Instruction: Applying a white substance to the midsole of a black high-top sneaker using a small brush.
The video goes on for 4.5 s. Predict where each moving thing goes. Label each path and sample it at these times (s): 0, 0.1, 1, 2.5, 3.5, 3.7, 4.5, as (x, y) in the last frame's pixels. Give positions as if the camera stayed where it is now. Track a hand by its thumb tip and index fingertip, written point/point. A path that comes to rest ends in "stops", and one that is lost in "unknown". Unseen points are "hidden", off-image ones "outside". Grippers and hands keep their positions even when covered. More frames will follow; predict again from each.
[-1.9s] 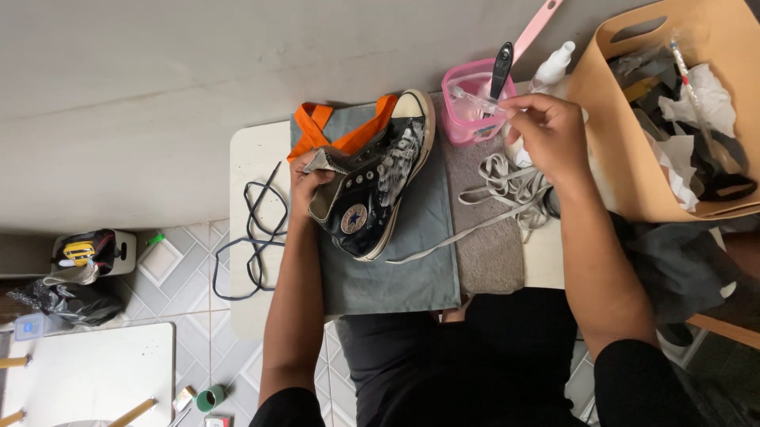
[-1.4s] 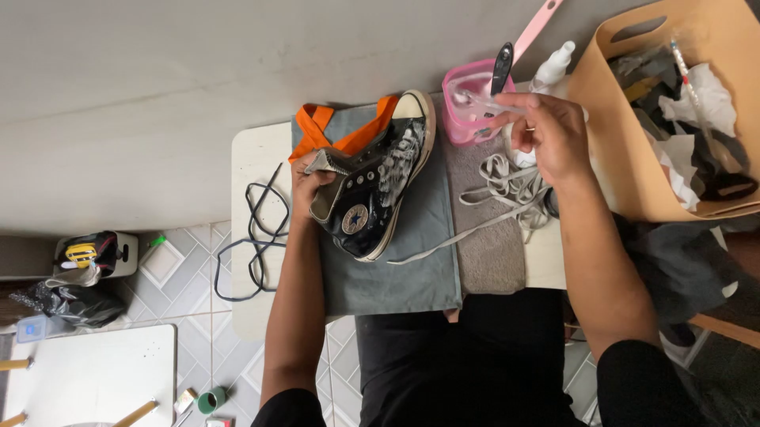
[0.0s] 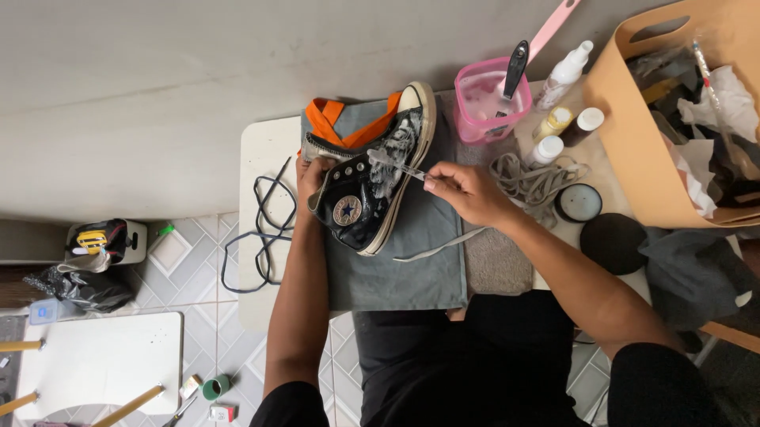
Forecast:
black high-top sneaker: (373, 176) (374, 175) (381, 168) (386, 166) (385, 169) (385, 170) (381, 164)
clear toothbrush: (410, 171) (402, 194) (415, 167) (408, 169) (496, 96) (514, 110) (524, 96)
left hand: (328, 164)/(330, 161) (327, 165)/(328, 162) (345, 171)/(341, 165) (351, 161)/(360, 156) (351, 159)/(359, 156) (351, 160)/(359, 157) (334, 179)/(353, 159)
right hand: (427, 186)/(425, 190) (426, 193)/(422, 199) (433, 183)/(431, 191) (429, 193)/(427, 205) (529, 121)/(513, 100) (529, 118)/(519, 108) (573, 94)/(554, 100)

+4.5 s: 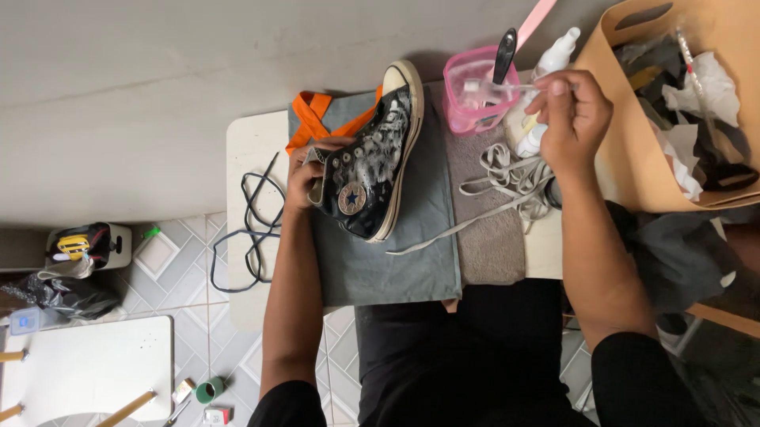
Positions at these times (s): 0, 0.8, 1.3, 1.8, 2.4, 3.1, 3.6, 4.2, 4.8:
clear toothbrush: (513, 88) (476, 108) (413, 207) (417, 203) (411, 227) (402, 230) (411, 201) (413, 211) (427, 193)
left hand: (324, 176)/(343, 156) (324, 168)/(342, 157) (325, 157)/(340, 154) (323, 161)/(339, 156) (322, 159)/(339, 155) (324, 161)/(339, 160) (326, 159)/(338, 157) (328, 160)/(344, 155) (312, 159)/(320, 161)
right hand: (561, 84)/(543, 91) (536, 128)/(525, 126) (442, 207)/(436, 206) (435, 211)/(441, 224) (433, 220)/(437, 226) (427, 225)/(435, 231) (427, 220)/(438, 229) (434, 218)/(442, 225) (448, 190)/(453, 205)

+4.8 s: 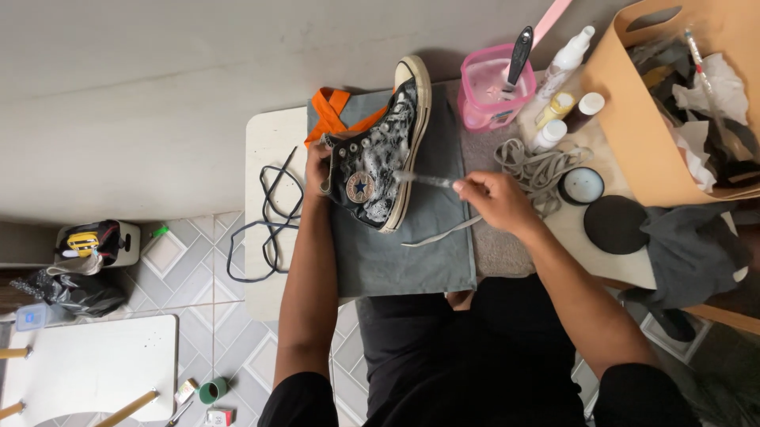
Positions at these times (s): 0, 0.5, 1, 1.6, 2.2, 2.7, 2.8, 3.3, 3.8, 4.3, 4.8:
black high-top sneaker: (380, 152) (383, 151) (386, 150) stops
clear toothbrush: (438, 181) (458, 136) (451, 135) (470, 92) (447, 147) (422, 217) (423, 225) (415, 208) (398, 190) (391, 181) (388, 189)
left hand: (325, 149)/(333, 152) (331, 151)/(332, 149) (329, 143)/(337, 146) (353, 152)/(369, 144) (353, 147)/(366, 146) (341, 148)/(347, 156) (348, 145)/(353, 154) (352, 144)/(355, 154) (354, 140)/(355, 152) (352, 140)/(353, 152) (347, 141)/(348, 154)
right hand: (459, 178)/(464, 194) (471, 153)/(476, 168) (480, 134)/(484, 149) (490, 105)/(497, 115) (476, 144)/(481, 160) (442, 216)/(453, 220) (439, 219)/(453, 219) (435, 202)/(452, 201) (419, 178)/(435, 177) (408, 178)/(429, 179) (402, 180)/(424, 177)

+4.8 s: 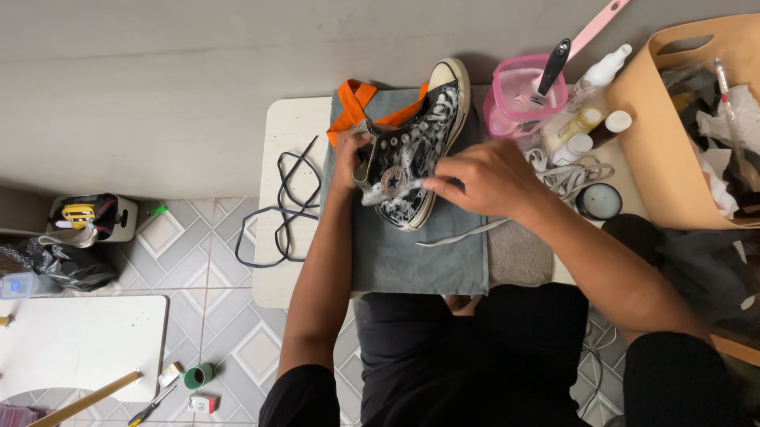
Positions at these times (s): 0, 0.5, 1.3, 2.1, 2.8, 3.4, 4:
clear toothbrush: (411, 186) (426, 193) (429, 198) (464, 186) (421, 172) (455, 158) (441, 154)
left hand: (370, 135)/(369, 148) (373, 136)/(374, 147) (372, 134)/(372, 147) (365, 133)/(365, 144) (363, 130)/(367, 138) (374, 127)/(379, 136) (368, 135)/(371, 141)
right hand: (427, 179)/(448, 177) (448, 189)/(470, 189) (451, 196)/(470, 197) (477, 203)/(488, 218) (435, 175)/(449, 184) (476, 170)/(486, 186) (459, 169)/(468, 185)

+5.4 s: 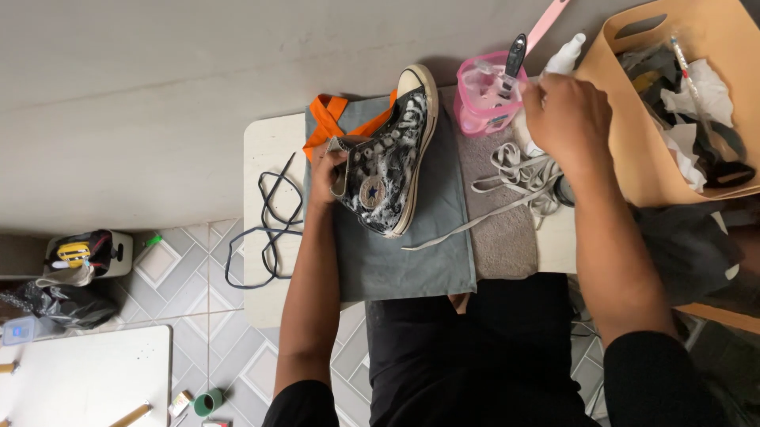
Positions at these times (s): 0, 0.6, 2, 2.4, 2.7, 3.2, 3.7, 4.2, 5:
clear toothbrush: (508, 81) (400, 190) (427, 159) (455, 135) (469, 106) (458, 140) (438, 165) (403, 187) (394, 169)
left hand: (348, 156)/(365, 143) (343, 159)/(352, 152) (356, 154)/(364, 154) (367, 160)/(367, 166) (366, 160)/(373, 160) (360, 158)/(371, 155) (344, 157)/(356, 151) (336, 162)/(349, 153) (345, 161)/(346, 163)
right hand: (525, 89)/(539, 108) (427, 201)/(433, 211) (450, 162)/(470, 180) (479, 129)/(495, 146) (484, 122)/(496, 138) (479, 146)/(493, 165) (446, 188)/(456, 204) (421, 202)/(431, 218) (407, 184)/(431, 192)

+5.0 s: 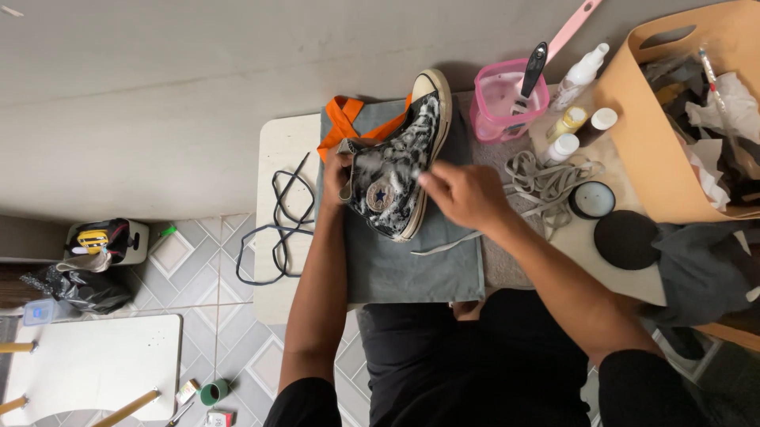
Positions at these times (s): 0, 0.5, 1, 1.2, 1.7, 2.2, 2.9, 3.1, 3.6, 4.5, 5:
clear toothbrush: (406, 173) (398, 183) (407, 173) (414, 175) (427, 161) (413, 176) (414, 183) (413, 192) (401, 207) (408, 220) (396, 205)
left hand: (357, 163)/(358, 164) (364, 181)/(355, 169) (351, 160)/(360, 161) (346, 163)/(360, 156) (348, 165)/(360, 157) (350, 162)/(363, 156) (365, 159)/(379, 152) (362, 157)/(375, 153) (368, 157)/(371, 158) stops
right hand: (418, 189)/(442, 197) (414, 179)/(442, 187) (424, 186)/(453, 195) (430, 192)/(455, 205) (436, 182)/(457, 201) (431, 187)/(448, 209) (437, 195)/(446, 217) (429, 201)/(448, 218) (417, 207)/(448, 208) (419, 207)/(450, 211) (414, 210)/(443, 211)

